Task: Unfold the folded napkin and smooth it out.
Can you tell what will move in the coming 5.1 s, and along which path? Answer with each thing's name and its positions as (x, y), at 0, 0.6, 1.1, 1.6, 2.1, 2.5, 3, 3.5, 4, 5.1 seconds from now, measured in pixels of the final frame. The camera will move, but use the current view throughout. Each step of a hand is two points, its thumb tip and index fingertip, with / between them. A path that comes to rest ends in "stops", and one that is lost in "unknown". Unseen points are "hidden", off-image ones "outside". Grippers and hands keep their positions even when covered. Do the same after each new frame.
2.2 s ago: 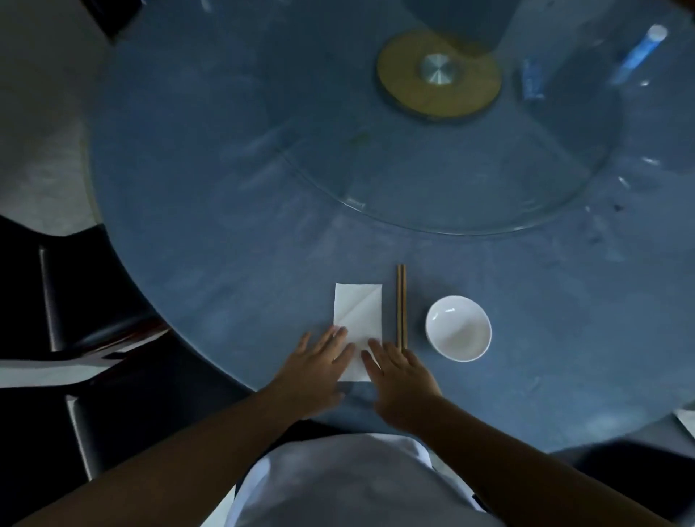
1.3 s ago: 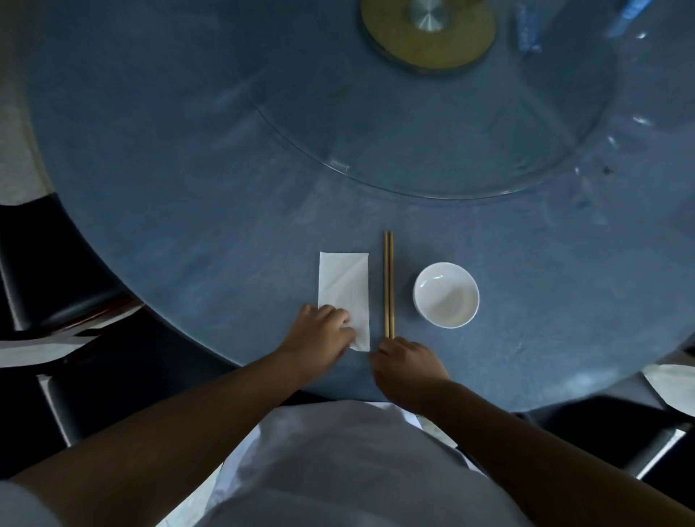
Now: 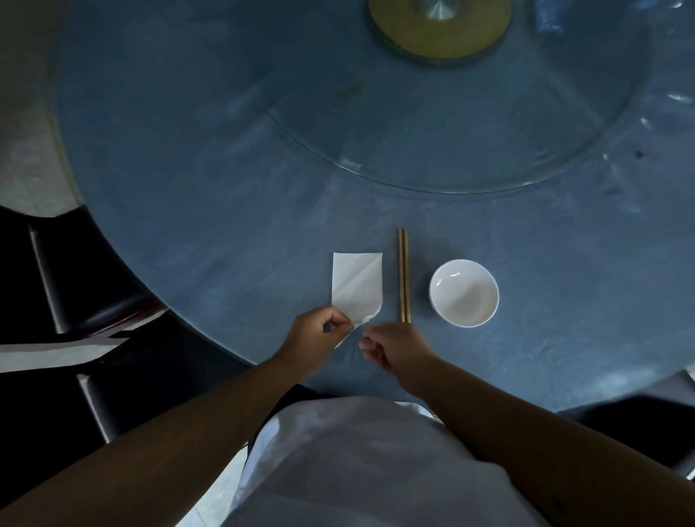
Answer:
white paper napkin: (357, 294) (354, 303) (351, 305) (349, 308) (348, 316) (351, 309) (351, 309) (335, 313) (324, 310) (318, 300)
left hand: (347, 326)/(345, 328) (342, 332)/(342, 334) (340, 338)/(340, 342) (329, 330)/(326, 339) (283, 333)/(294, 339) (361, 344)/(349, 316) (357, 352)/(349, 350) (282, 329)/(289, 338) (276, 336)/(279, 337) (288, 274)/(273, 288)
right hand: (365, 332)/(364, 340) (355, 322)/(356, 337) (353, 327)/(354, 342) (359, 341)/(362, 347) (364, 360)/(365, 364) (362, 361)/(360, 364) (356, 358)/(355, 361) (365, 357)/(365, 364) (362, 347)/(370, 347) (359, 307)/(360, 318)

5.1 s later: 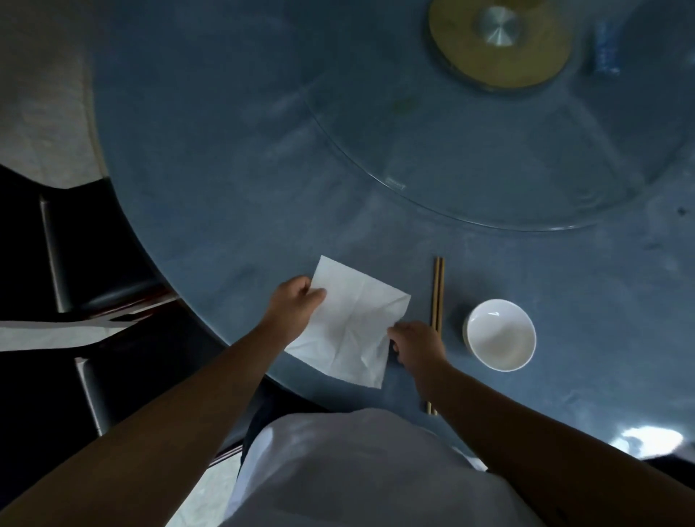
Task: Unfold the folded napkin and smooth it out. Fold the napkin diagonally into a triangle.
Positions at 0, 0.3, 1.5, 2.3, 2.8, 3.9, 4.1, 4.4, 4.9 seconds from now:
white paper napkin: (350, 323) (317, 296) (319, 295) (319, 295) (319, 295) (320, 298) (322, 291) (321, 293) (331, 309)
left hand: (322, 292)/(305, 305) (277, 282)/(278, 280) (323, 310)/(306, 273) (306, 296)/(287, 259) (283, 275)/(264, 241) (294, 267)/(286, 255) (300, 306)/(291, 308) (284, 295)/(281, 304) (279, 291)/(280, 295)
right hand: (391, 334)/(392, 347) (373, 307)/(374, 305) (330, 311)/(333, 272) (336, 284)/(339, 248) (340, 272)/(353, 237) (326, 263)/(328, 256) (335, 260)/(351, 255) (346, 257)/(363, 256) (360, 272)/(374, 273)

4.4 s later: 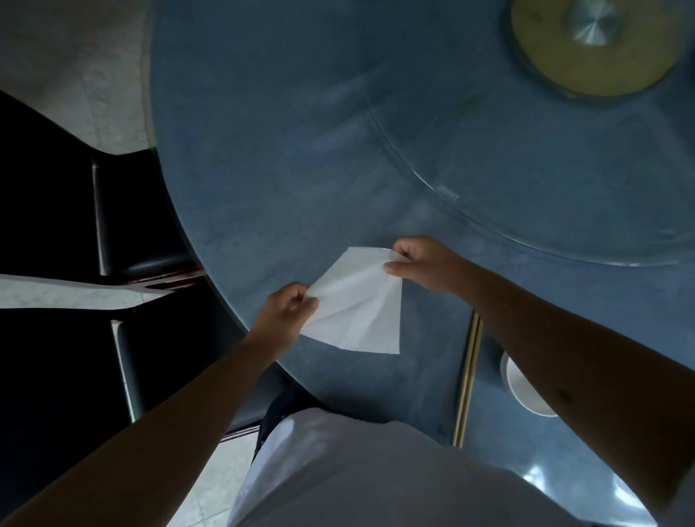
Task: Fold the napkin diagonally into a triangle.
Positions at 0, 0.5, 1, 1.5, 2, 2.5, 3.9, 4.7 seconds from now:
white paper napkin: (355, 302) (363, 320) (362, 315) (364, 310) (364, 306) (360, 318) stops
left hand: (317, 300)/(312, 308) (312, 294)/(312, 299) (338, 283)/(330, 272) (344, 272)/(329, 275) (344, 279)/(342, 277) (334, 344)/(337, 332) (335, 328)/(299, 282) (313, 356)/(302, 310)
right hand: (385, 268)/(404, 270) (398, 286)/(414, 290) (384, 284)/(403, 285) (384, 279)/(396, 282) (393, 280)/(392, 279) (389, 346)/(389, 335) (409, 333)/(429, 292) (408, 349)/(417, 305)

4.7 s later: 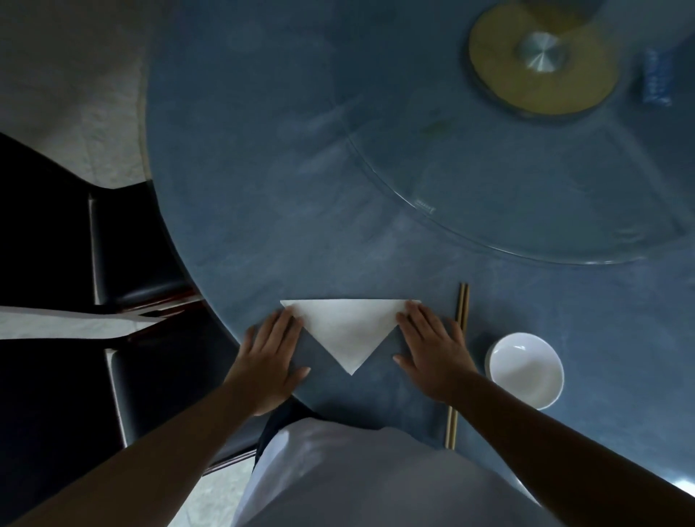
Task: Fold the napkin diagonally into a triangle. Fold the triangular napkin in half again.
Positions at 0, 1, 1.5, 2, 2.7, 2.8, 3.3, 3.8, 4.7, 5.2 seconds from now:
white paper napkin: (351, 327) (346, 329) (349, 335) (355, 290) (343, 283) (341, 285) (336, 279) (338, 273) (340, 288) (339, 288)
left hand: (304, 367)/(293, 324) (294, 312)/(294, 313) (319, 305)/(320, 304) (335, 322)/(336, 308) (313, 302)/(320, 298) (307, 297)/(313, 298) (309, 280)/(306, 269) (317, 259)/(310, 262) (308, 287)/(323, 281) (318, 312)/(323, 283)
right hand: (395, 355)/(402, 312) (379, 328)/(373, 292) (341, 325)/(331, 298) (352, 287)/(352, 287) (345, 264)/(341, 261) (348, 265)/(345, 265) (348, 258)/(355, 261) (356, 265)/(352, 251) (365, 272)/(345, 270) (364, 313)/(367, 316)

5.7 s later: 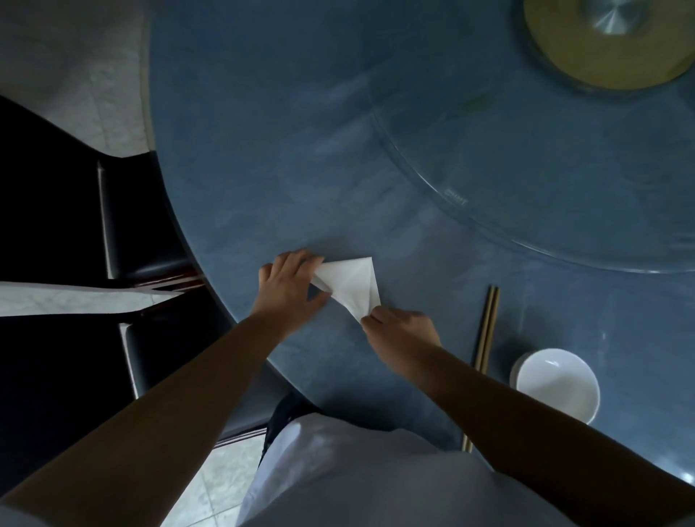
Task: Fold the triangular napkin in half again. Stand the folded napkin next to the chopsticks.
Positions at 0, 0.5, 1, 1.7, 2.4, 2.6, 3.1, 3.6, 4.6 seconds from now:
white paper napkin: (352, 283) (356, 288) (355, 288) (355, 288) (355, 288) (352, 288) (354, 290) (357, 288) (419, 359)
left hand: (326, 294)/(319, 260) (323, 315)/(325, 273) (333, 322)/(322, 266) (338, 329)/(318, 279) (335, 294)/(315, 261) (325, 284)/(316, 268) (326, 282)/(318, 276) (342, 289)/(341, 287) (371, 292)/(400, 281)
right hand: (387, 341)/(382, 340) (400, 337)/(400, 341) (380, 336)/(387, 324) (373, 300)/(383, 256) (384, 365)/(388, 323) (382, 366)/(386, 327) (387, 361)/(389, 328) (382, 312)/(415, 262) (420, 376)/(420, 377)

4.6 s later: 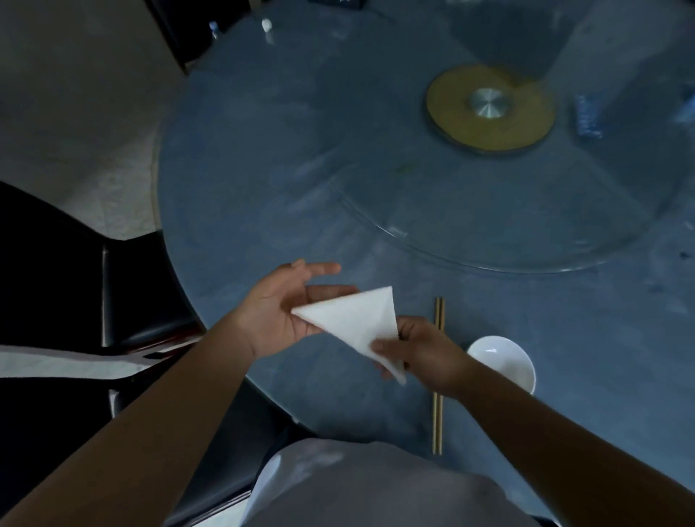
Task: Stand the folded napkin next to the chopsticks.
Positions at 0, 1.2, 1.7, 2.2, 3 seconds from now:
white paper napkin: (361, 323) (389, 339) (391, 361) (399, 357) (397, 355)
left hand: (315, 265)/(343, 272) (378, 324)/(388, 315) (401, 334)/(405, 336) (409, 326)/(399, 330) (410, 318)/(396, 324)
right hand: (369, 346)/(368, 345) (384, 380)/(389, 391) (403, 402)/(405, 404) (405, 399)/(404, 418) (406, 406)/(405, 422)

